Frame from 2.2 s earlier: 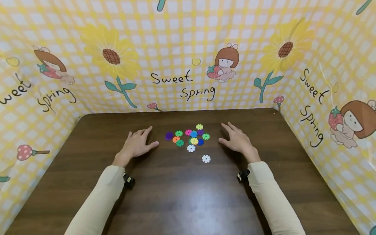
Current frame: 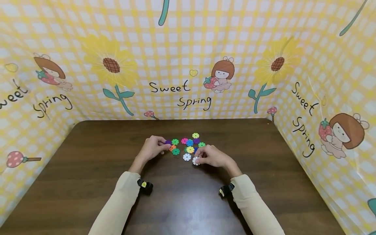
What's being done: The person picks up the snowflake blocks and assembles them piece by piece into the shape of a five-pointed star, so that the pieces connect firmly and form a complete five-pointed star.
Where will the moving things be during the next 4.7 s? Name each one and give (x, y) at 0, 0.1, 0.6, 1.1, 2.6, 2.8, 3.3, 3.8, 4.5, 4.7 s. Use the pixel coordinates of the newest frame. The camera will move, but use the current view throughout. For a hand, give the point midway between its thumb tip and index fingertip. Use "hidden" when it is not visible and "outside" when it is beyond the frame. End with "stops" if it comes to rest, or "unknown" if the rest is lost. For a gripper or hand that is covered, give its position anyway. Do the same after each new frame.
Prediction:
purple snowflake block: (168, 142) (169, 143) (177, 145) (180, 148) (177, 149) (176, 150) (175, 150) (178, 150) stops
white snowflake block: (196, 161) (195, 158) (188, 151) (188, 147) (181, 145) stops
white snowflake block: (187, 157) (187, 157) (187, 157) (187, 157) (187, 157) (187, 157) (187, 159) (187, 154) (186, 150) (186, 149)
left hand: (164, 145) (164, 146) (171, 144) (174, 147) (170, 147) (170, 148) (169, 149) (172, 148) stops
right hand: (189, 160) (188, 159) (183, 150) (183, 147) (180, 151) (180, 154) (181, 158) (182, 153) (180, 150) (180, 148)

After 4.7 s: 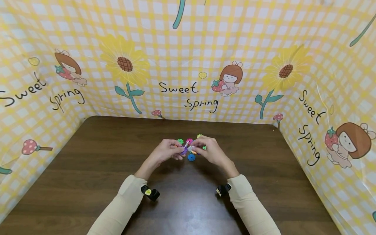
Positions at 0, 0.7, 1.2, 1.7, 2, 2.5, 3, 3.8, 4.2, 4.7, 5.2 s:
purple snowflake block: (184, 151) (185, 151) (186, 148) (189, 148) (198, 145) (212, 141) (222, 145) (226, 149) stops
white snowflake block: (186, 146) (187, 146) (189, 142) (192, 142) (201, 140) (216, 139) (226, 141) (229, 143) stops
white snowflake block: (191, 149) (190, 148) (192, 145) (195, 145) (203, 142) (218, 141) (228, 144) (231, 146) stops
purple snowflake block: hidden hidden hidden hidden hidden hidden (170, 143) (170, 145) (173, 151) (178, 153) (181, 154)
left hand: (178, 148) (179, 149) (180, 146) (181, 145) (177, 144) (171, 145) (170, 141) (163, 145) (167, 150) (171, 154) (174, 154)
right hand: (185, 148) (186, 147) (187, 145) (190, 144) (198, 141) (212, 140) (222, 143) (218, 142) (198, 145) (187, 149) (187, 150)

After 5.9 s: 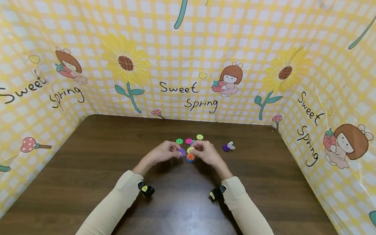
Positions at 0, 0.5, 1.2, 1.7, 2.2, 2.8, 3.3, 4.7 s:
right hand: (184, 150) (183, 149) (184, 148) (184, 149) (182, 152) (183, 158) (185, 158) (186, 155)

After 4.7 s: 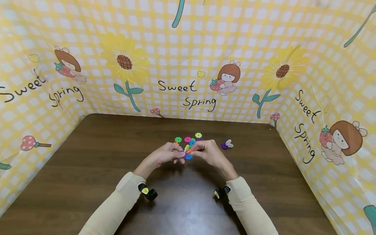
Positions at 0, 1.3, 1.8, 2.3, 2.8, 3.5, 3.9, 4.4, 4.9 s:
purple snowflake block: (184, 155) (198, 151) (218, 150) (229, 155) stops
yellow snowflake block: (187, 148) (202, 146) (221, 145) (233, 150) stops
orange snowflake block: (190, 151) (204, 149) (223, 147) (235, 153) stops
left hand: (179, 154) (181, 156) (169, 151) (170, 144) (171, 147) (172, 150) (173, 151) (174, 152) (177, 155)
right hand: (185, 153) (197, 149) (216, 147) (227, 151) (223, 148) (197, 147) (191, 150) (191, 152) (190, 156)

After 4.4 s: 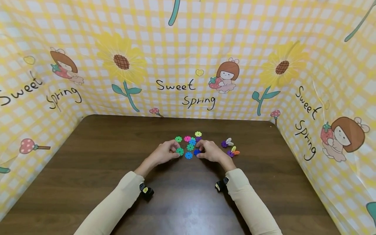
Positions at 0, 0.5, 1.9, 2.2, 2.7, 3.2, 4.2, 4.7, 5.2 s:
dark blue snowflake block: (197, 153) (197, 156) (189, 151) (188, 151) (185, 152) (184, 151) (185, 151) (187, 149) (188, 150)
right hand: (190, 151) (190, 156) (184, 151) (181, 152) (181, 155) (183, 157) stops

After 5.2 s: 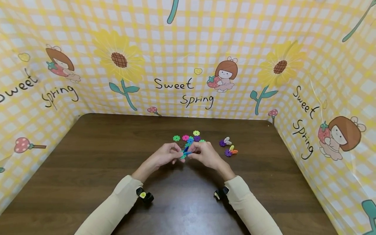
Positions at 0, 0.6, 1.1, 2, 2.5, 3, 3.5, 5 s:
green snowflake block: (183, 155) (206, 155) (225, 160) (232, 161) stops
dark blue snowflake block: (186, 149) (209, 150) (228, 156) hidden hidden hidden hidden hidden
light blue snowflake block: (189, 152) (211, 152) (229, 158) hidden hidden (236, 160) stops
orange snowflake block: hidden (172, 152) (172, 152) (170, 153) (174, 156) (177, 155) (179, 154) (180, 151)
left hand: (177, 152) (167, 151) (166, 149) (165, 153) (169, 155) (173, 155) (175, 154) (175, 149)
right hand: (183, 154) (205, 153) (223, 156) (209, 145) (191, 143) (180, 147) stops

